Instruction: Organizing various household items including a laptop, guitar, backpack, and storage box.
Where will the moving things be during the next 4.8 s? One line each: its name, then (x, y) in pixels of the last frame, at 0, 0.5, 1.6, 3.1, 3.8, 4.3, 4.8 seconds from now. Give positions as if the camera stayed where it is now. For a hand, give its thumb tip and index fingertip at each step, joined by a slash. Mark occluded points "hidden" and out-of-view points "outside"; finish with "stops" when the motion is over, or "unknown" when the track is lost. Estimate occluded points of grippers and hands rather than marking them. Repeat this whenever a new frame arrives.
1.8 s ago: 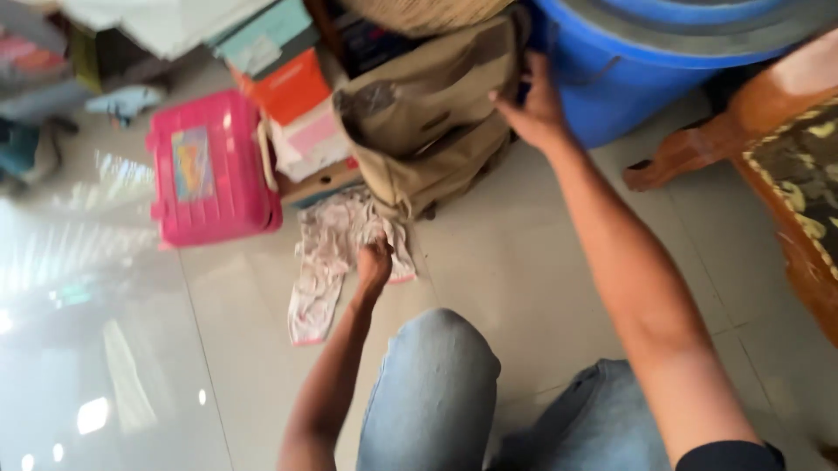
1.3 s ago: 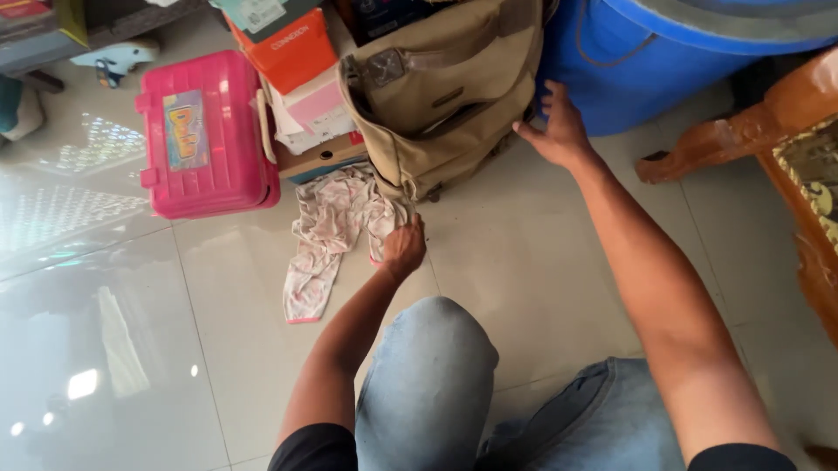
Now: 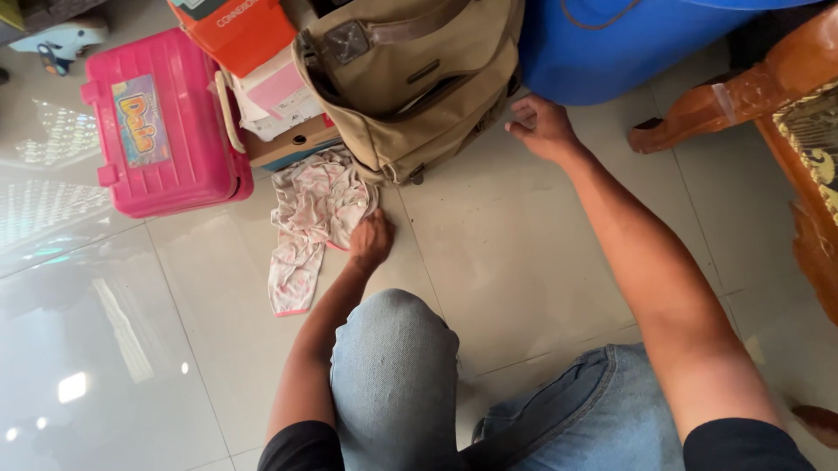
white and pink patterned cloth: (314, 220) (282, 218) (307, 200) stops
tan canvas bag: (409, 81) (409, 81) (423, 88) (470, 27) (471, 17) (468, 15) (471, 27)
left hand: (388, 220)/(381, 220) (315, 232)/(314, 244) (290, 111)/(307, 119) outside (399, 97)/(418, 112) (439, 91)/(463, 93) (397, 80)/(404, 87)
right hand: (508, 128)/(515, 108) (508, 123)/(516, 107) (456, 69)/outside (529, 20)/outside (528, 29)/(554, 35) (564, 18)/(569, 32) (561, 45)/(571, 51)

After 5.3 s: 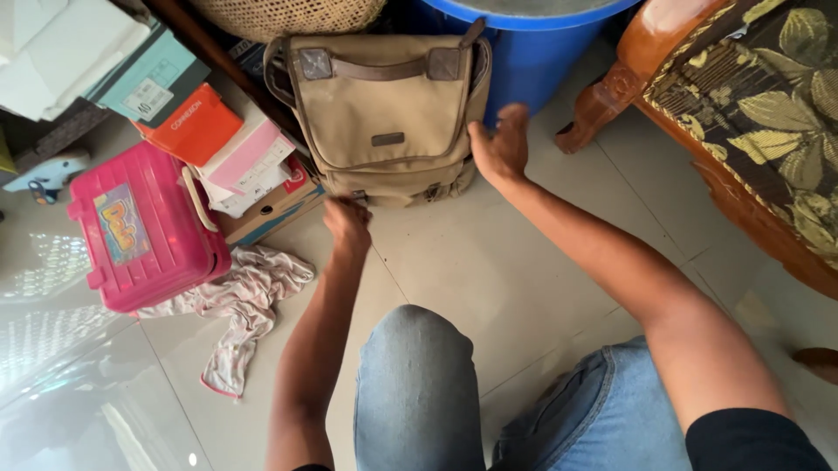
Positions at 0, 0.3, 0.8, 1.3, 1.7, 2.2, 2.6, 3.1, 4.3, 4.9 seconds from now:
tan canvas bag: (385, 118) (393, 139) (393, 150) (445, 98) stops
black office chair: (786, 428) (786, 428) (786, 428) (786, 428) (786, 428) (786, 428) (786, 428) outside outside outside
left hand: (339, 197)/(350, 195) (400, 224)/(409, 218) (408, 206)/(411, 204) (427, 278)/(419, 285) (668, 387)/(677, 372) outside outside outside outside outside
right hand: (473, 124)/(500, 117) (472, 146)/(463, 151) (484, 141)/(470, 145) (549, 273)/(534, 258) outside unknown

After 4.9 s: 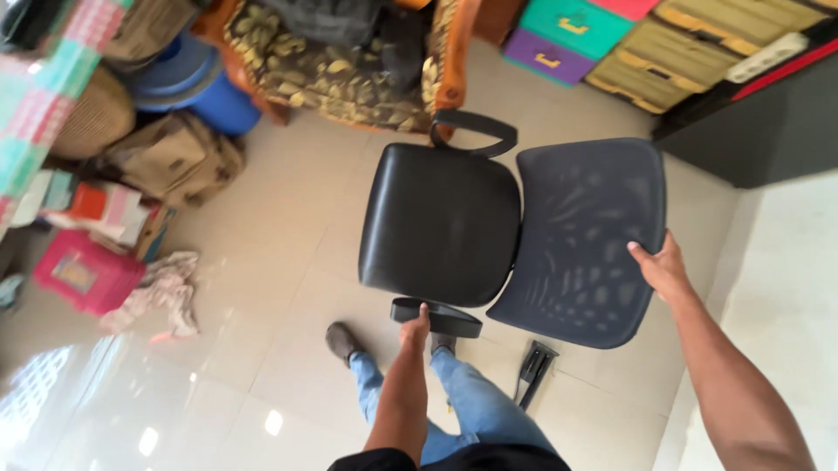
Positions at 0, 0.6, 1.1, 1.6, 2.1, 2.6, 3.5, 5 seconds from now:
black office chair: (491, 233) (408, 264) (289, 278) (253, 266) (248, 264) (334, 193) stops
left hand: (425, 300)/(412, 325) (340, 337)/(345, 359) (354, 359)/(382, 378) (275, 341)/(299, 346) (271, 343)/(295, 351) (235, 458)/(255, 465) outside outside
right hand: (626, 246)/(639, 232) (526, 280)/(542, 260) (389, 281)/(409, 262) (335, 254)/(358, 235) (334, 259)/(360, 236) (360, 244)/(396, 234) outside outside

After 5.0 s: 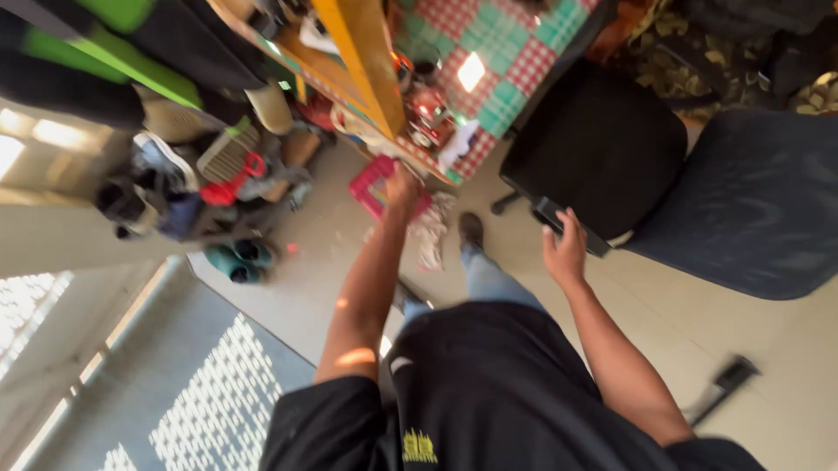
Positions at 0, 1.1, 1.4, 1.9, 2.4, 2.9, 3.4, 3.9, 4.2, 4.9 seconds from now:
left hand: (400, 162)/(415, 177) (407, 133)/(421, 137) (408, 128)/(423, 131) (400, 130)/(413, 123) (392, 115)/(412, 109) (386, 119)/(404, 108) (392, 124)/(407, 110) (405, 124)/(419, 121) (405, 120)/(416, 113) (395, 120)/(415, 108)
right hand: (548, 231)/(563, 215) (557, 149)/(565, 133) (556, 146)/(564, 130) (488, 156)/(493, 135) (484, 155)/(488, 137) (464, 159)/(454, 139) (455, 160)/(419, 140) (456, 163)/(427, 147) (445, 157)/(429, 143) (447, 150)/(435, 136)

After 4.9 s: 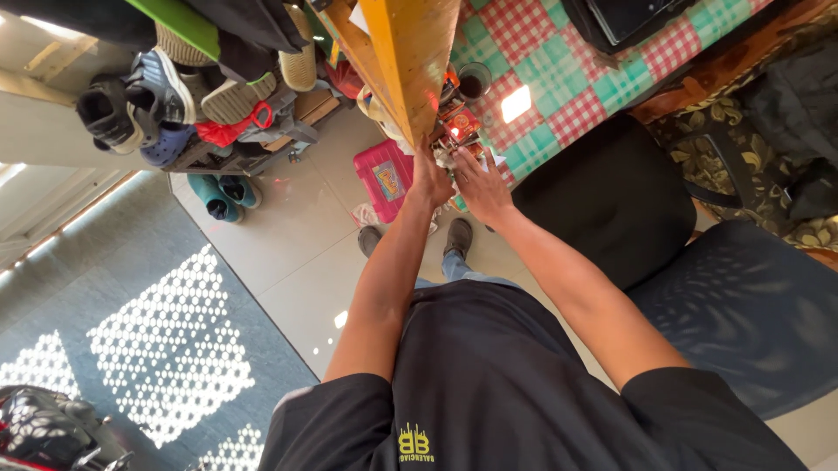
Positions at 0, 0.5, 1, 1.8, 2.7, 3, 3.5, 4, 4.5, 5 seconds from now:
pink plastic case: (388, 179) (388, 179) (388, 179) (388, 179) (388, 179) (388, 179) (388, 179) (399, 176) stops
left hand: (421, 133)/(448, 127) (418, 135)/(443, 129) (405, 149)/(432, 146) (314, 326)/(330, 334) (193, 346)/(190, 353) (247, 345)/(249, 341) (302, 254)/(289, 237) (369, 160)/(356, 149) (375, 163)/(373, 152) (377, 161)/(375, 153)
right hand: (465, 184)/(457, 165) (472, 192)/(461, 166) (504, 198)/(495, 165) (440, 300)/(417, 267) (359, 378)/(384, 354) (406, 398)/(439, 383) (405, 292)/(438, 274) (420, 194)/(443, 194) (423, 198)/(437, 193) (425, 194)/(433, 188)

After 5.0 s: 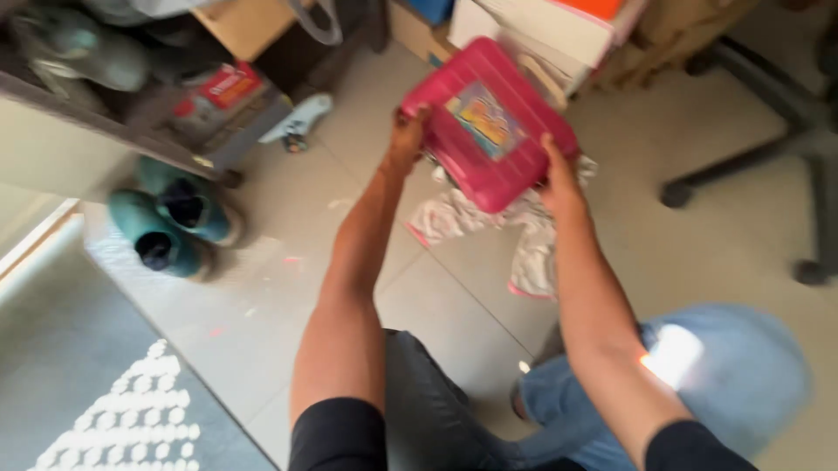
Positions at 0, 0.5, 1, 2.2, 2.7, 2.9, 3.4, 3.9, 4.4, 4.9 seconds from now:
pink plastic case: (490, 124) (478, 127) (471, 126) (480, 125) (477, 121) (472, 128) (471, 114) (473, 112) (466, 105) (461, 109)
left hand: (428, 111)/(417, 107) (424, 117)/(395, 120) (424, 116)/(385, 125) (427, 115)/(387, 122) (422, 110)/(384, 117) (419, 108)/(382, 121) (422, 101)/(385, 119) (422, 103)/(393, 108) (412, 102)/(391, 104) (412, 103)/(386, 114)
right hand: (549, 140)/(548, 138) (526, 126)/(553, 112) (526, 123)/(547, 107) (482, 102)/(500, 71) (479, 96)/(505, 52) (477, 104)/(496, 68) (472, 95)/(497, 63) (474, 94)/(495, 64) (470, 91)/(491, 46) (465, 81)/(502, 40)

